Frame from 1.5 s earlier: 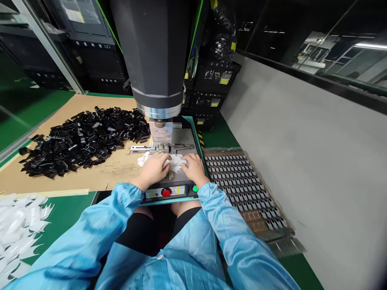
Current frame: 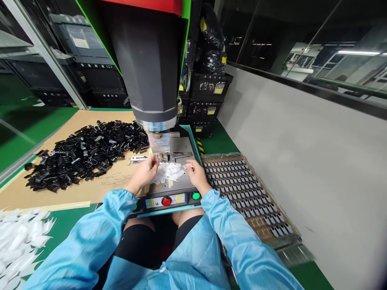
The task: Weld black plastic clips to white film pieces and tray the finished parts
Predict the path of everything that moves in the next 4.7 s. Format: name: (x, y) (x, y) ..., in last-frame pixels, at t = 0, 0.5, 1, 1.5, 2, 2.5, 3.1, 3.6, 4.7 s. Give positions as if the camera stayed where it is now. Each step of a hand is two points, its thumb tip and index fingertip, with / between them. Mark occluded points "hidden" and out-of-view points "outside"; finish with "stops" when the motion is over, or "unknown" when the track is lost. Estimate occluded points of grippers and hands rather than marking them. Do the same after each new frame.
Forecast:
black plastic clip: hidden hidden hidden hidden hidden hidden (124, 173) (114, 171) hidden
white film piece: (160, 163) (159, 157) (162, 157) (161, 156) (159, 155) (159, 155) (159, 155) (159, 155) hidden
white film piece: (185, 166) (174, 157) (168, 156) (166, 156) (165, 155) (165, 155) (165, 155) (165, 155) hidden
left hand: (159, 163)/(160, 162) (157, 158)/(159, 157) (161, 160)/(161, 156) (160, 160)/(161, 157) (145, 151)/(144, 148) (150, 150)/(144, 150) (128, 176)/(125, 168) (116, 174)/(118, 167) (161, 158)/(160, 155)
right hand: (188, 166)/(186, 164) (176, 158)/(174, 157) (169, 157)/(166, 156) (165, 162)/(160, 155) (173, 169)/(168, 164) (174, 168)/(171, 168) (138, 174)/(135, 169) (133, 180)/(129, 178) (166, 159)/(165, 153)

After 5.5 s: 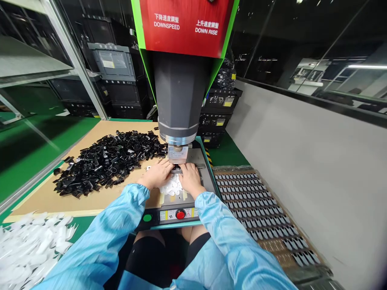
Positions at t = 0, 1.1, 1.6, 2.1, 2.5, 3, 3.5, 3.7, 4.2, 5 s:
black plastic clip: hidden hidden hidden hidden (175, 166) (175, 166) (175, 167) (169, 176) (174, 215) (173, 221)
black plastic clip: hidden hidden hidden hidden (181, 166) (181, 166) (183, 166) (187, 170) (180, 214) (184, 219)
left hand: (170, 173)/(175, 169) (159, 203)/(155, 180) (178, 192)/(171, 176) (179, 193)/(170, 173) (179, 191)/(171, 169) (173, 173)/(169, 164) (177, 166)/(176, 163) (171, 179)/(169, 174) (177, 223)/(174, 211) (172, 220)/(175, 214)
right hand: (180, 174)/(179, 165) (198, 198)/(202, 178) (181, 189)/(187, 172) (182, 188)/(188, 168) (184, 177)/(188, 162) (180, 171)/(183, 161) (180, 166)/(180, 163) (186, 174)/(185, 168) (180, 221)/(181, 209) (186, 220)/(183, 207)

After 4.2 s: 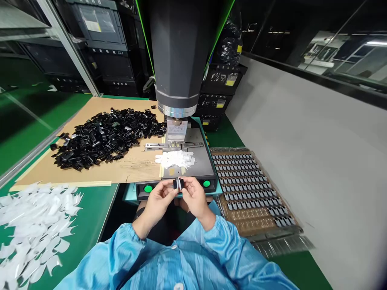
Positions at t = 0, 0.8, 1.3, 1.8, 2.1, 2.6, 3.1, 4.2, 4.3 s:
black plastic clip: (175, 184) (174, 189) (174, 190) (175, 192) (179, 194) (179, 195) (179, 194) (209, 209) (225, 212)
black plastic clip: (181, 184) (184, 187) (184, 189) (190, 191) (191, 195) (191, 195) (192, 195) (212, 218) (227, 218)
left hand: (178, 190)/(175, 182) (173, 188)/(176, 184) (173, 190)/(175, 182) (174, 192)/(175, 184) (178, 198)/(177, 190) (178, 198)/(178, 191) (178, 199)/(178, 191) (205, 213)/(203, 209) (208, 220)/(205, 214)
right hand: (180, 189)/(181, 179) (186, 188)/(184, 178) (184, 189)/(183, 180) (185, 193)/(184, 189) (184, 191)/(183, 191) (184, 192)/(183, 192) (184, 192)/(183, 193) (207, 215)/(208, 206) (222, 217)/(223, 208)

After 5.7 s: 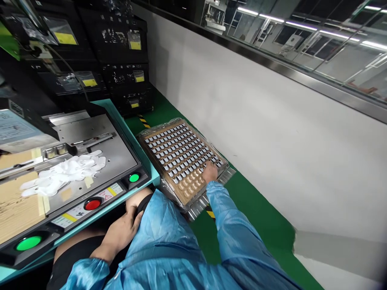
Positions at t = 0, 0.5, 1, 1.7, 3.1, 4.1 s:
white film piece: hidden hidden hidden (71, 156) (57, 150) hidden
left hand: (141, 211)/(138, 211) (126, 211)/(122, 217) (65, 184)/(64, 177) (78, 164)/(81, 159) (59, 155)/(71, 151) (55, 157)/(60, 148)
right hand: (207, 168)/(206, 164) (198, 160)/(198, 156) (113, 158)/(95, 155) (113, 150)/(110, 151) (110, 150)/(109, 151) (62, 157)/(51, 145)

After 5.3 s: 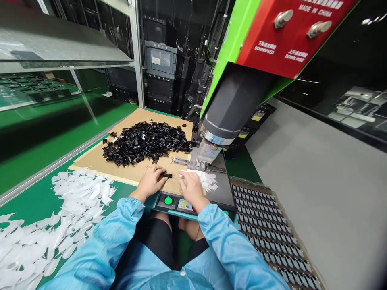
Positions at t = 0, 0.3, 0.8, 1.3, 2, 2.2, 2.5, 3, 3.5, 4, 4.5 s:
black plastic clip: (161, 176) (158, 174) (156, 172) (159, 171) (183, 167) (191, 166) (199, 165) stops
black plastic clip: (169, 176) (165, 172) (168, 175) (204, 169) (205, 167) stops
left hand: (166, 178)/(166, 171) (160, 176)/(163, 173) (153, 168)/(154, 166) (158, 173)/(160, 172) (199, 169)/(201, 165) (199, 169)/(201, 165) (198, 171)/(197, 162) (168, 200)/(174, 181) (173, 198)/(173, 182) (185, 185)/(183, 175) (191, 176)/(192, 173)
right hand: (181, 180)/(179, 175) (166, 174)/(166, 173) (169, 177)/(167, 174) (205, 171)/(203, 167) (205, 173)/(204, 165) (206, 173)/(204, 166) (211, 178)/(211, 166) (229, 216)/(226, 198) (213, 198)/(222, 183) (198, 187)/(209, 173) (200, 187)/(205, 174)

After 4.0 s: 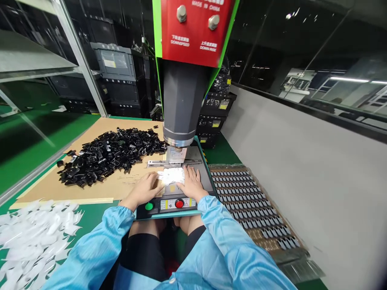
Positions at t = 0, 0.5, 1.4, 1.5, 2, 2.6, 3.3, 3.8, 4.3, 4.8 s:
black plastic clip: (174, 161) (174, 161) (174, 161) (174, 161) (174, 161) (174, 161) (172, 166) (175, 192) (174, 198) (174, 198)
black plastic clip: (179, 161) (179, 161) (179, 161) (179, 161) (179, 161) (179, 161) (182, 166) (181, 191) (185, 195) (185, 196)
left hand: (162, 185)/(159, 175) (167, 173)/(168, 171) (168, 181)/(165, 178) (169, 183)/(167, 180) (167, 181)/(165, 180) (166, 170)/(165, 166) (174, 168)/(172, 165) (176, 198)/(174, 190) (174, 197)/(175, 192) (173, 197)/(176, 192)
right hand: (177, 183)/(185, 167) (178, 182)/(181, 168) (182, 180)/(184, 167) (181, 180)/(184, 168) (181, 180)/(184, 168) (182, 167)/(183, 159) (182, 168)/(180, 164) (179, 196)/(180, 188) (185, 193)/(185, 187) (186, 194)/(185, 189)

